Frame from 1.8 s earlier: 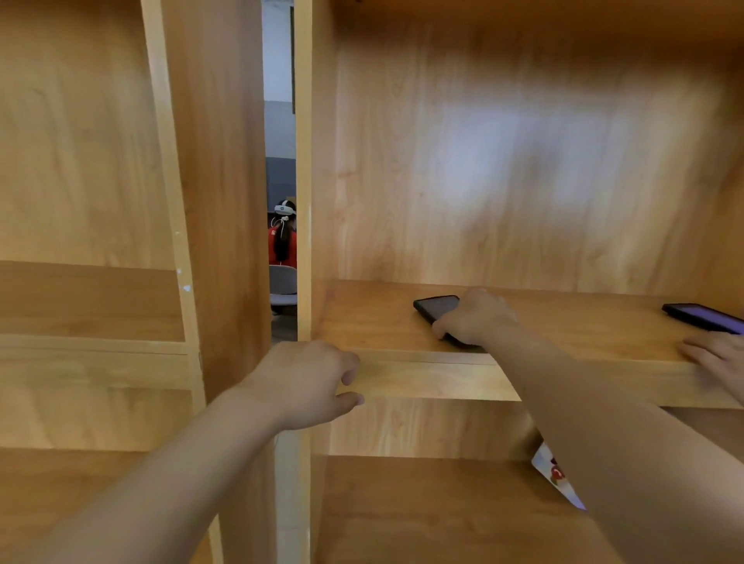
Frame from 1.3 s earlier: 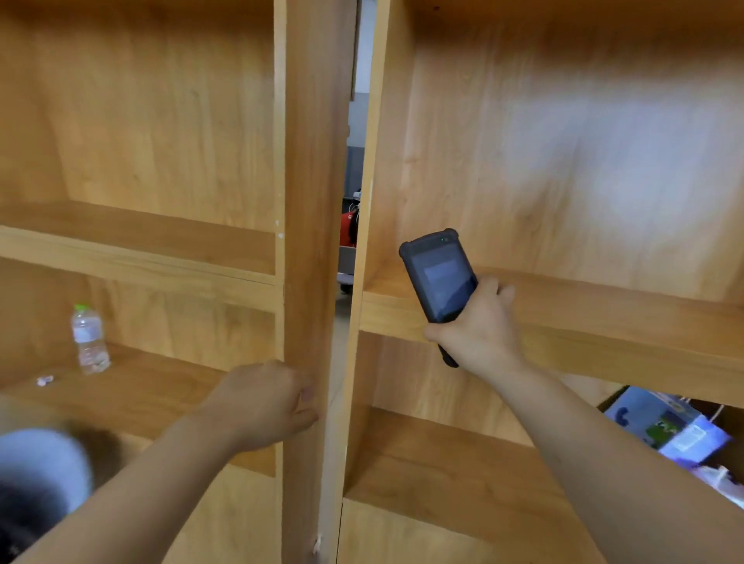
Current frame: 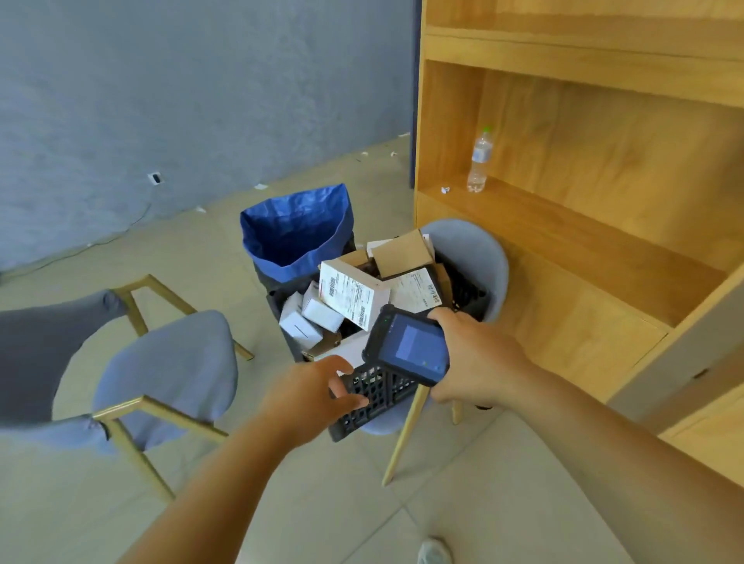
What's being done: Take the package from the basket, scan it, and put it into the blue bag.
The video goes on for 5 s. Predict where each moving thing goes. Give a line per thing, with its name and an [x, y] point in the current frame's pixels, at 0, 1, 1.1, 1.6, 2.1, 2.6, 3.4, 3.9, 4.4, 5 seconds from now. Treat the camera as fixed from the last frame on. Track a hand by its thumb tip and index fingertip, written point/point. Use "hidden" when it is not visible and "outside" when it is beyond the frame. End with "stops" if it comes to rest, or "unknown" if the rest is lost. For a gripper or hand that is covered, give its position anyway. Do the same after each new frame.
black handheld terminal: [412, 347] [386, 253] [382, 256] [381, 279] [375, 230] [332, 193] [313, 212] [284, 228] [264, 225] [269, 230]
white box with shipping label: [352, 294] [355, 298] [355, 298] [350, 297] [335, 232] [325, 187] [319, 197] [290, 204] [268, 219] hidden
left hand: [367, 394]/[356, 370] [325, 282]/[346, 259] [322, 282]/[345, 263] [321, 278]/[338, 264] [300, 235]/[306, 226] [298, 195]/[303, 187] [302, 206]/[304, 202] [278, 216]/[280, 212] [264, 221]/[263, 225] [271, 240]/[273, 239]
right hand: [428, 394]/[429, 325] [366, 274]/[404, 254] [358, 276]/[398, 259] [354, 298]/[401, 282] [351, 249]/[392, 228] [315, 208]/[348, 191] [307, 225]/[325, 202] [279, 241]/[295, 219] [256, 238]/[273, 222] [257, 244]/[280, 225]

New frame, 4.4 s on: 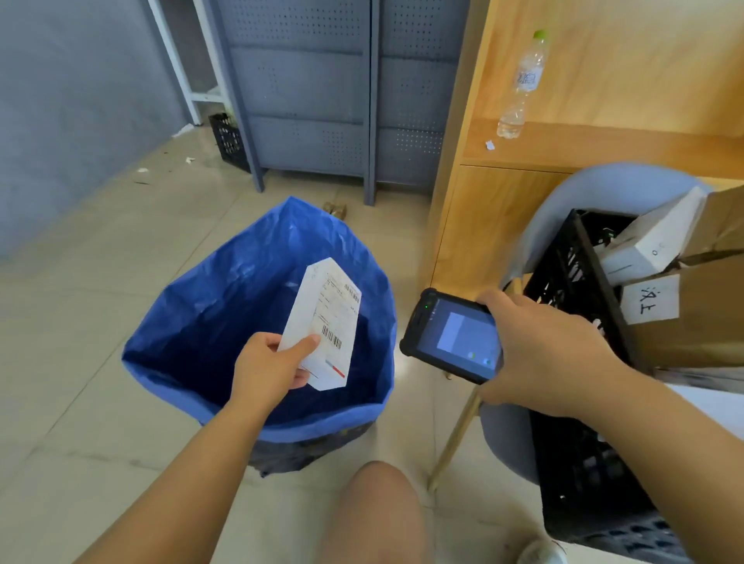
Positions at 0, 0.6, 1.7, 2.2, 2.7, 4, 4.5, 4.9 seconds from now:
black handheld terminal: [456, 337] [525, 339] outside outside outside [538, 335] [741, 374] outside
white box with shipping label: [322, 323] hidden hidden hidden hidden hidden [354, 411] [354, 411]
flat brown cardboard box: [688, 316] [688, 316] [665, 299] [594, 287] [511, 269] [353, 342] stops
small taped brown cardboard box: outside outside outside outside outside outside outside [740, 338]
left hand: [314, 334]/[298, 344] [372, 363]/[364, 360] outside/[734, 293] [666, 305]/[670, 288] [541, 329]/[531, 291] [341, 342]/[332, 345] [537, 362]/[532, 359] [740, 359]/[733, 316]
right hand: [478, 386]/[478, 313] [542, 400]/[546, 308] outside outside outside [542, 401]/[564, 308] [724, 443]/outside outside

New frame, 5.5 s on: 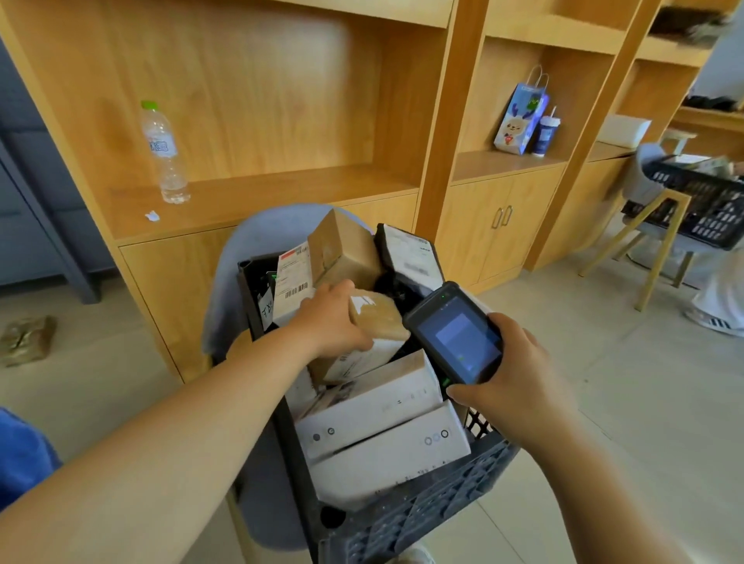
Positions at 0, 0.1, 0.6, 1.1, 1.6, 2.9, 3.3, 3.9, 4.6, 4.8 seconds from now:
black handheld terminal: [457, 335] [453, 333] [400, 344] [281, 436] [259, 447] [291, 433] [464, 380] [470, 380] [445, 365] [389, 375]
small taped brown cardboard box: [364, 335] [362, 318] [241, 362] [106, 378] [66, 387] hidden hidden hidden hidden hidden
white box with handwritten characters: [367, 406] [367, 406] [367, 406] hidden hidden hidden [374, 391] [366, 366] [312, 315] [245, 336]
left hand: [368, 343]/[356, 295] [359, 332]/[333, 286] [213, 383]/[181, 369] [121, 415]/[62, 408] [90, 426]/[20, 421] [130, 506]/[117, 505] [337, 410]/[332, 377] [354, 372]/[372, 341] [289, 352]/[268, 325] [205, 394]/[181, 372]
right hand: [447, 389]/[482, 316] [445, 386]/[478, 314] [388, 407]/[431, 317] [298, 508]/[300, 380] [279, 517]/[274, 384] [297, 509]/[314, 375] [463, 446]/[489, 355] [470, 440]/[496, 359] [442, 426]/[473, 340] [377, 443]/[418, 341]

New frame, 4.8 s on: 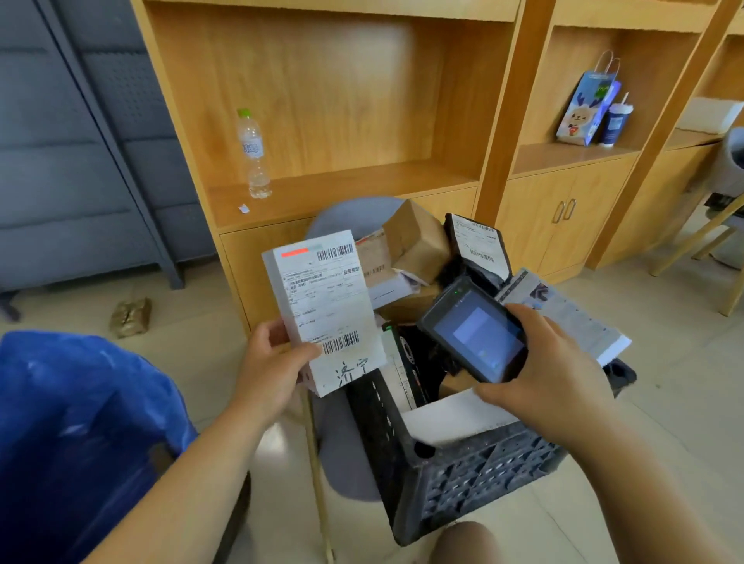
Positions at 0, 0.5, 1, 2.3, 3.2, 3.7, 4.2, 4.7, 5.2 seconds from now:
black handheld terminal: [477, 333] [348, 399] [320, 411] [387, 378] [573, 366] [554, 353] [415, 354] [277, 421] [260, 423]
white box with handwritten characters: [325, 312] [245, 334] [218, 341] [121, 506] [121, 506] [121, 506] [121, 506] [121, 506] hidden
white box with red-marked label: [459, 417] [459, 417] [459, 417] hidden [472, 394] [425, 321] [271, 330] [142, 381] [111, 393]
left hand: [316, 345]/[298, 325] [208, 377]/[193, 368] [174, 399]/[145, 391] [249, 423]/[248, 424] [463, 405]/[485, 352] [400, 322]/[410, 329] [244, 389]/[250, 367] [133, 443]/[113, 413] [108, 453]/[85, 428]
right hand: [468, 386]/[501, 306] [367, 457]/[359, 355] [345, 458]/[326, 357] [393, 439]/[405, 334] [574, 427]/[603, 344] [546, 406]/[581, 335] [416, 416]/[438, 322] [298, 473]/[283, 373] [282, 467]/[266, 372]

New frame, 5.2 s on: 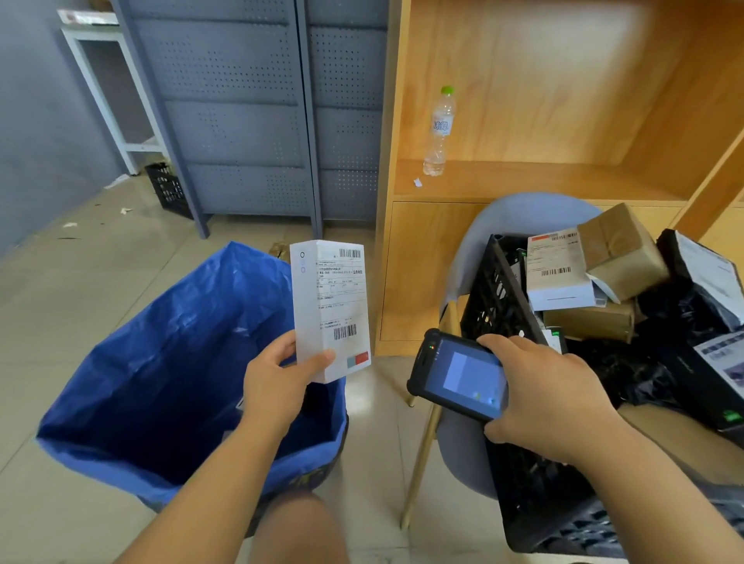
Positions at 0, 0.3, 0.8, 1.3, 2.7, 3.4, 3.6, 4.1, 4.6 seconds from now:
black handheld terminal: [462, 377] [443, 372] [454, 374] [702, 391] outside [691, 376] [618, 376] [577, 371] [479, 357]
white box with red-marked label: [331, 309] [305, 348] [294, 417] stops
black plastic parcel with white label: [703, 277] [703, 277] [703, 277] [703, 277] [739, 297] [547, 268] [497, 277] [453, 288] [354, 328]
left hand: [328, 355]/[317, 329] [301, 361]/[292, 366] [304, 384]/[298, 386] [516, 366]/[517, 363] [678, 313]/[671, 315] [493, 293]/[485, 277] [453, 297]/[446, 284] [417, 306]/[412, 296] [321, 329]/[311, 325]
right hand: [478, 423]/[473, 334] [457, 423]/[458, 340] [467, 427]/[469, 337] [699, 459]/[741, 359] outside [690, 445]/[728, 342] [630, 443]/[645, 332] [592, 428]/[595, 326] [493, 413]/[496, 324]

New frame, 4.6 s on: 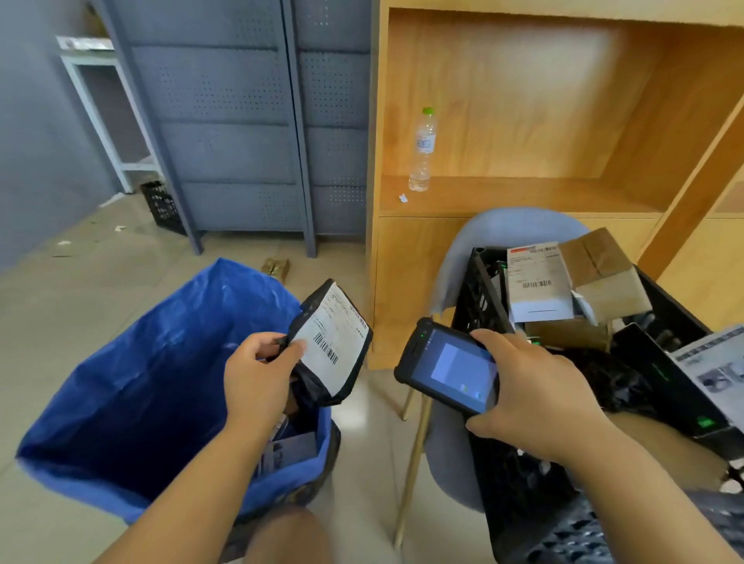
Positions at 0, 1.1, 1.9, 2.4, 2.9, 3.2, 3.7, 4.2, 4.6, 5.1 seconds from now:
black handheld terminal: [450, 367] [714, 391] outside outside outside outside outside [690, 402] [638, 399] [561, 372]
black plastic parcel with white label: [329, 342] [271, 425] stops
brown cardboard box with large label: [603, 274] [603, 274] [613, 275] [658, 336] [649, 353] [669, 376] [640, 325] [528, 283] [482, 281] [418, 306]
left hand: [299, 343]/[289, 340] [538, 358]/[535, 356] [636, 272]/[589, 275] [653, 357]/[644, 337] [640, 367]/[616, 331] [651, 353]/[628, 345] [619, 339]/[615, 335] [529, 313]/[491, 291] [487, 314]/[449, 292] [409, 336]/[380, 308]
right hand: [463, 423]/[466, 335] [707, 454]/outside outside outside outside outside outside [693, 466]/[720, 367] [645, 462]/[661, 353] [566, 436]/[590, 332]

